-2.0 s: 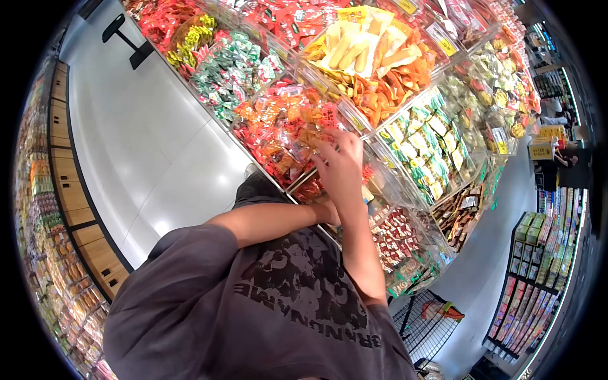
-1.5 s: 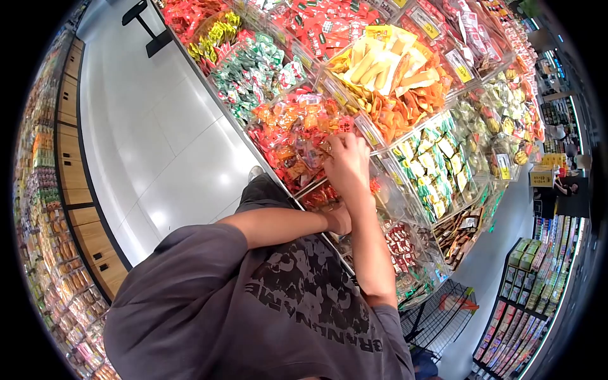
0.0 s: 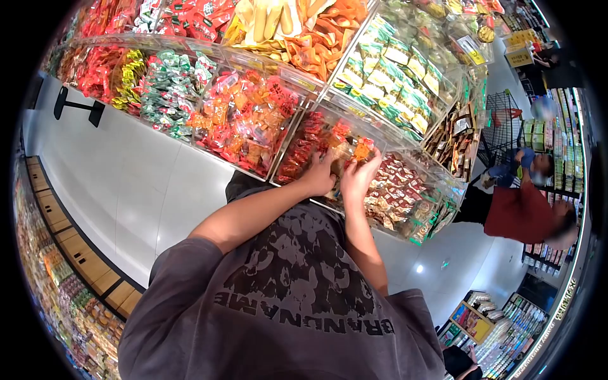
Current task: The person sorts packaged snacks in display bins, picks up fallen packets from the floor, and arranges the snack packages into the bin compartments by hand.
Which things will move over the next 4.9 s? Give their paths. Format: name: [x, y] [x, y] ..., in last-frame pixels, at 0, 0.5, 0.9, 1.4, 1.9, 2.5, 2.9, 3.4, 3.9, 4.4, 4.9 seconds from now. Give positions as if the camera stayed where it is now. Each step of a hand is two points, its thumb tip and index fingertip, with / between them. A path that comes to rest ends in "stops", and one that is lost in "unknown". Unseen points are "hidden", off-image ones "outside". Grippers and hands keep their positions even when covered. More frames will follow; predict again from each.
orange snack packet with red ends: hidden hidden hidden hidden hidden hidden hidden hidden [252, 86] [323, 138] [359, 166]
left hand: [332, 178]/[325, 148] [332, 178]/[325, 148] [332, 178]/[326, 149] [336, 182]/[338, 154] [336, 181]/[338, 151] [333, 183]/[337, 150] [341, 168]/[334, 150] [330, 176]/[338, 153] [333, 181]/[339, 152] [333, 179]/[336, 154] [326, 181]/[336, 151]
right hand: [356, 160]/[375, 148] [352, 153]/[368, 145] [353, 150]/[366, 143] [350, 146]/[362, 146] [347, 153]/[349, 147] [341, 158]/[347, 148] [293, 140]/[295, 128] [240, 114]/[255, 93] [254, 102]/[251, 81] [345, 147]/[346, 142] [380, 172]/[381, 164]

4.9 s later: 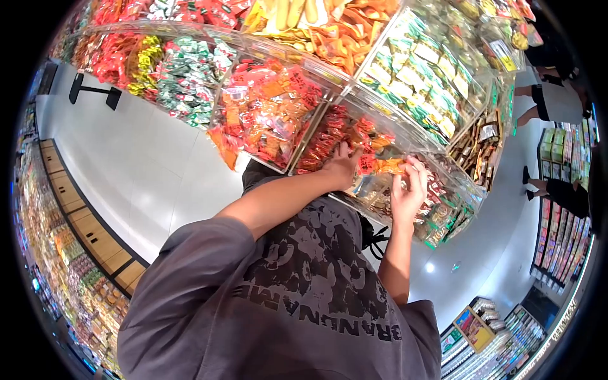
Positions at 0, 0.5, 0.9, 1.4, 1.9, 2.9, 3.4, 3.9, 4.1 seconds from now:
orange snack packet with red ends: [382, 165] [368, 167] [378, 149] [373, 152] [372, 151] [376, 151] [377, 147] stops
left hand: [347, 176]/[359, 146] [351, 175]/[362, 147] [352, 170]/[361, 146] [353, 172]/[354, 154] [351, 176]/[356, 166] [346, 184]/[357, 165] [347, 177]/[358, 154] [347, 173]/[360, 147] [350, 170]/[363, 145]
right hand: [402, 173]/[404, 166] [381, 175]/[382, 167] [384, 164]/[383, 142] [382, 160]/[384, 145] [380, 152]/[386, 146] [358, 169]/[363, 158] [358, 162]/[365, 151] [356, 161]/[367, 145] [357, 160]/[370, 143]

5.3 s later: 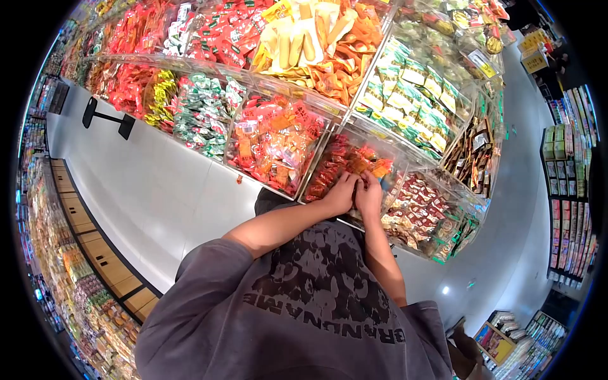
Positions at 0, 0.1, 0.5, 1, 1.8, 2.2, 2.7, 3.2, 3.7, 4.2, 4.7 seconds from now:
clear and red wrapped snack packet: hidden hidden hidden hidden [231, 176] [238, 173] [235, 164] [234, 176] [145, 220] [202, 234] [328, 224]
clear and red wrapped snack packet: hidden hidden hidden hidden [231, 160] [231, 160] [229, 159] [236, 173] [151, 214] [214, 227] [340, 224]
left hand: [352, 192]/[358, 178] [351, 193]/[357, 181] [352, 199]/[354, 190] [273, 240]/[283, 240] [241, 193]/[239, 191] [243, 179]/[237, 173] [236, 163]/[237, 160] [239, 181]/[238, 176] [158, 218]/[174, 207] [208, 222]/[228, 227] [323, 215]/[333, 221]
right hand: [361, 179]/[366, 171] [360, 181]/[364, 173] [356, 190]/[359, 183] [348, 206]/[348, 202] [370, 204]/[378, 199] [355, 181]/[363, 176] [356, 184]/[366, 180] [361, 192]/[370, 189] [331, 218]/[350, 208] [323, 220]/[337, 209] [348, 226]/[357, 223]

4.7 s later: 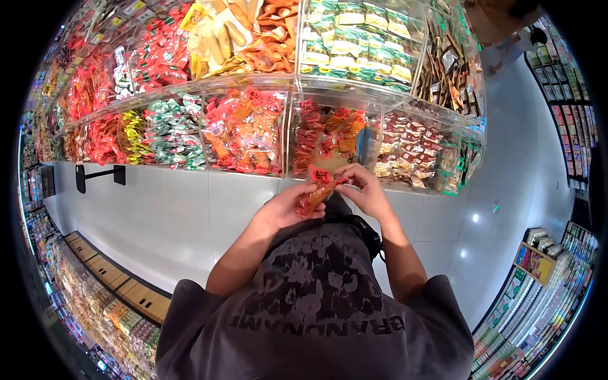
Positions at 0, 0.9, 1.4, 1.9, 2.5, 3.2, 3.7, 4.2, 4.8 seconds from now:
clear and red wrapped snack packet: [315, 193] [340, 135] [324, 141] stops
clear and red wrapped snack packet: [327, 189] [355, 145] [343, 125] [335, 118] [335, 116] hidden hidden hidden hidden
left hand: [310, 185]/[324, 187] [331, 134]/[340, 114] [308, 134]/[319, 126] [305, 137]/[316, 124] [306, 136]/[316, 124] [313, 129]/[321, 123] stops
right hand: [338, 188]/[345, 182] [342, 152]/[348, 144] [334, 137]/[345, 127] [332, 129]/[345, 115] [334, 125]/[344, 108] [346, 129]/[351, 115] [346, 155]/[347, 142] [349, 147]/[355, 129] [342, 129]/[342, 119]

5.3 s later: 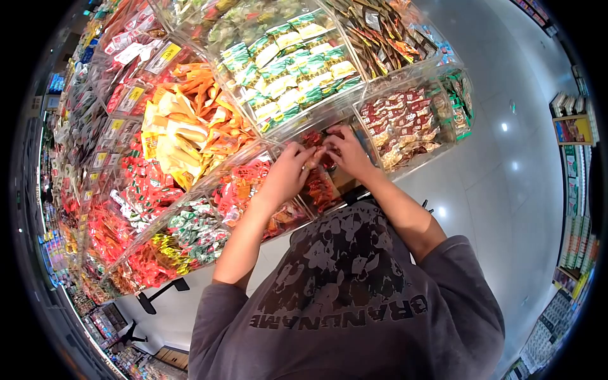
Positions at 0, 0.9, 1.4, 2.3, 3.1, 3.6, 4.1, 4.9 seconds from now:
clear and red wrapped snack packet: [316, 160] [332, 167] [335, 164] [339, 169] hidden hidden hidden hidden
left hand: [308, 168]/[313, 152] [335, 176]/[333, 159] [338, 171]/[334, 155] [332, 176]/[325, 154] [329, 176]/[325, 153] [331, 175]/[319, 155] [316, 156]/[316, 132] [326, 154]/[329, 134]
right hand: [331, 150]/[328, 142] [338, 149]/[336, 144] [340, 151]/[336, 148] [359, 168]/[352, 161] [343, 160]/[343, 142] [335, 158]/[337, 136] [335, 160]/[333, 136] [334, 154]/[338, 135]

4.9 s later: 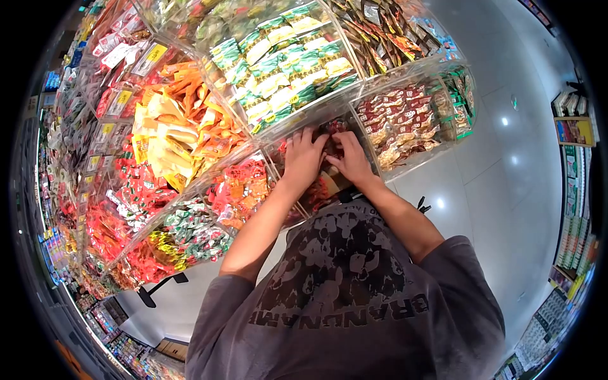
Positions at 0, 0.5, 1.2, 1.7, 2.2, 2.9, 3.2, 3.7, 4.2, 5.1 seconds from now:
left hand: [320, 153]/[324, 132] [321, 157]/[324, 133] [319, 157]/[324, 137] [318, 157]/[324, 137] [318, 157]/[326, 134] [323, 165]/[325, 136] [322, 165]/[326, 138] [322, 166]/[333, 144] stops
right hand: [329, 153]/[333, 134] [328, 160]/[330, 145] [353, 162]/[350, 135] [354, 161]/[351, 150] [334, 156]/[330, 148] [327, 159]/[325, 147] [338, 165]/[338, 156] [341, 156]/[340, 148] [345, 153]/[336, 136] [346, 173]/[345, 164]

